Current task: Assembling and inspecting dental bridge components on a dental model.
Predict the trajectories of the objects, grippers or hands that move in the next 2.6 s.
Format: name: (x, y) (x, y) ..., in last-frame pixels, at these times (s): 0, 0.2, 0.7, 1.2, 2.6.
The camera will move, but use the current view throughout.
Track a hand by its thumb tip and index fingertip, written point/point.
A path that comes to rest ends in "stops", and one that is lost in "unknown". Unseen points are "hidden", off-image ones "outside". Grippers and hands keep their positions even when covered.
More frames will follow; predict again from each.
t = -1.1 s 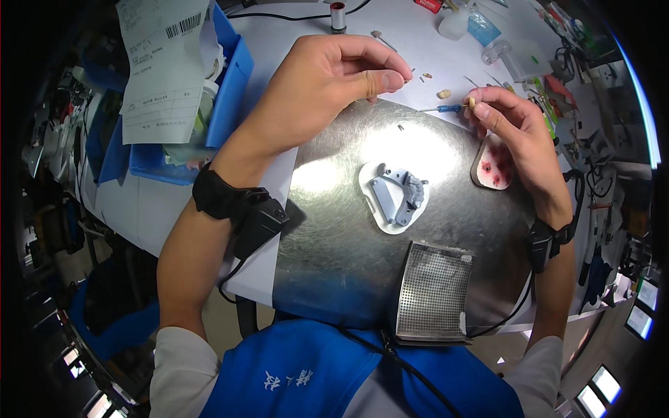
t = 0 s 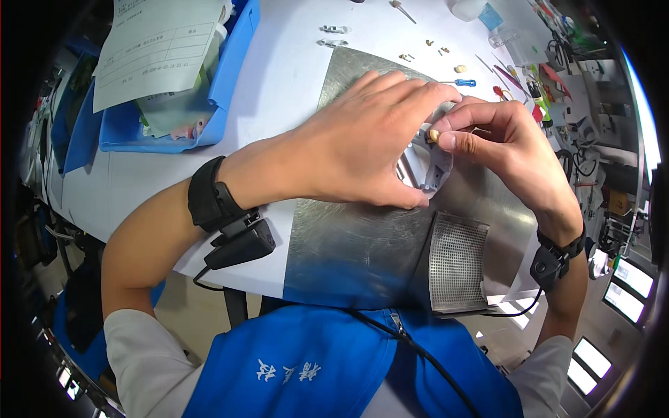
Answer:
small tooth-colored dental bridge: (433, 135) (434, 133) (440, 127) (446, 132) (421, 141)
left hand: (420, 188)/(458, 103) (424, 185)/(457, 95) (428, 185)/(445, 104) (432, 178)/(449, 105) (407, 189)/(423, 129)
right hand: (446, 138)/(442, 139) (443, 136)/(442, 132) (446, 137)/(448, 132) (467, 142)/(456, 127) (418, 54)/(426, 50)

